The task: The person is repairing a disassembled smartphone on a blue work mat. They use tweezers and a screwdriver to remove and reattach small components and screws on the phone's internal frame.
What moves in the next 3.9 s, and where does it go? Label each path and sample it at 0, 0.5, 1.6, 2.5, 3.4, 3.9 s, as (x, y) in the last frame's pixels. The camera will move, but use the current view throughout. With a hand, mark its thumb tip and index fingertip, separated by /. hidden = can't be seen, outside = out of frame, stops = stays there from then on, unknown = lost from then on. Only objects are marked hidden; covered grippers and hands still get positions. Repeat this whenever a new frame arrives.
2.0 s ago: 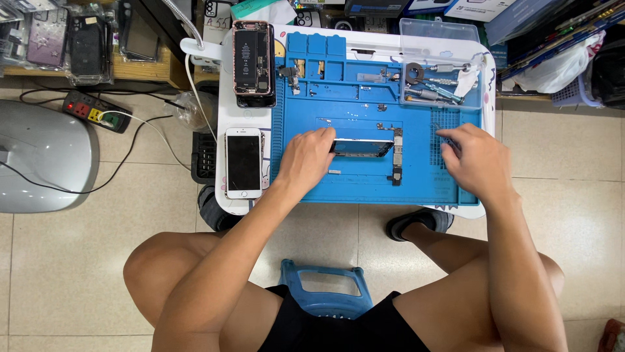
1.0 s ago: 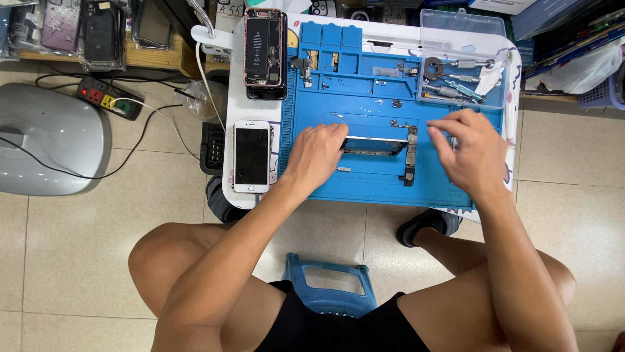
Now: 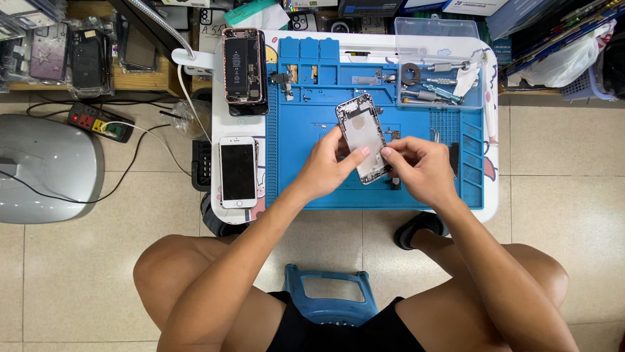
silver phone housing frame: (363, 138) (362, 134) (354, 152) (351, 154) stops
blue precision screwdriver: (442, 93) (442, 93) (462, 81) (365, 148) (359, 148) (358, 148)
left hand: (368, 149)/(366, 137) (347, 148)/(351, 145) (308, 154)/(325, 157) (328, 151)/(340, 148) stops
right hand: (386, 153)/(381, 147) (438, 104)/(436, 106) (463, 86)/(467, 80) (357, 148)/(359, 147) (354, 146)/(354, 146) (352, 147)/(353, 146)

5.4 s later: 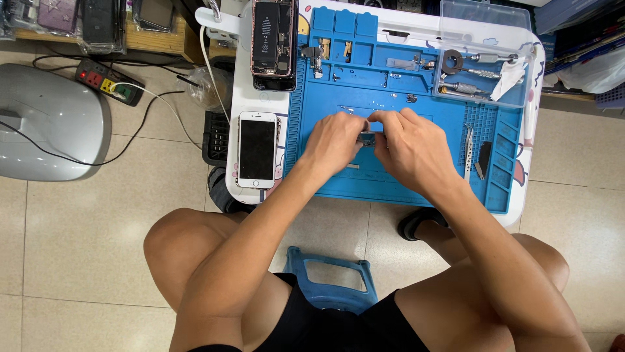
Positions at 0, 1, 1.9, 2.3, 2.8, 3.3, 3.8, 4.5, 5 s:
blue precision screwdriver: (377, 128) (376, 129) (377, 131) (378, 131) (383, 132) (392, 133) (390, 141) (396, 137) (397, 135)
left hand: (354, 140)/(359, 134) (347, 137)/(357, 139) (357, 141)/(361, 136) (358, 140)/(364, 134) (359, 141)/(367, 130) (359, 144)/(371, 125) (360, 145)/(371, 123) (363, 149)/(371, 125) (365, 149)/(371, 127)
right hand: (381, 130)/(375, 121) (376, 129)/(372, 122) (373, 131)/(372, 123) (376, 131)/(375, 124) (380, 135)/(380, 128) (385, 135)/(386, 127) (385, 144)/(386, 136) (390, 142)/(392, 133) (393, 138)/(394, 131)

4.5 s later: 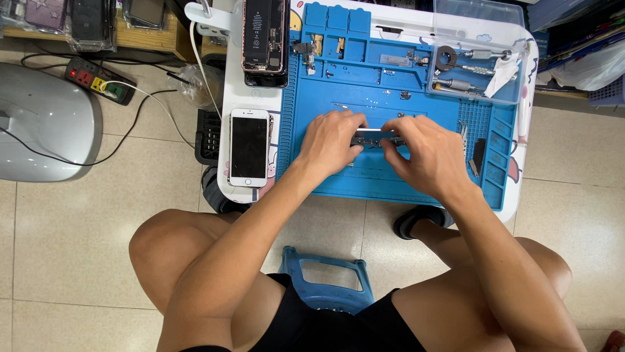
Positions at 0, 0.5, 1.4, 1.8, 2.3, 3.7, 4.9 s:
blue precision screwdriver: (389, 135) (391, 133) (388, 132) (385, 128) (382, 123) (391, 129) (397, 137)
right hand: (384, 140)/(385, 131) (386, 135)/(387, 128) (383, 134)/(384, 128) (385, 125)/(381, 121) (382, 122)/(381, 117) (386, 132)/(386, 123) (388, 143)/(390, 133)

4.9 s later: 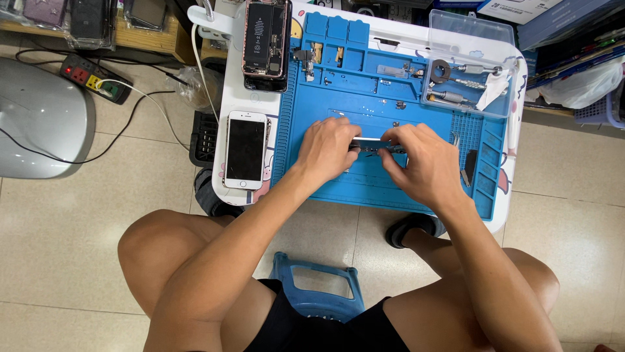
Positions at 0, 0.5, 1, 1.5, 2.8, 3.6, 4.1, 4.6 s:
blue precision screwdriver: (391, 144) (386, 147) (387, 148) (386, 150) (437, 138) (478, 86) (470, 86) (471, 93)
right hand: (382, 150)/(384, 140) (382, 151)/(382, 143) (382, 152)/(384, 147) (380, 155)/(382, 150) (421, 137)/(423, 134) (482, 92)/(483, 80) (470, 95)/(465, 85) (457, 142)/(464, 149)

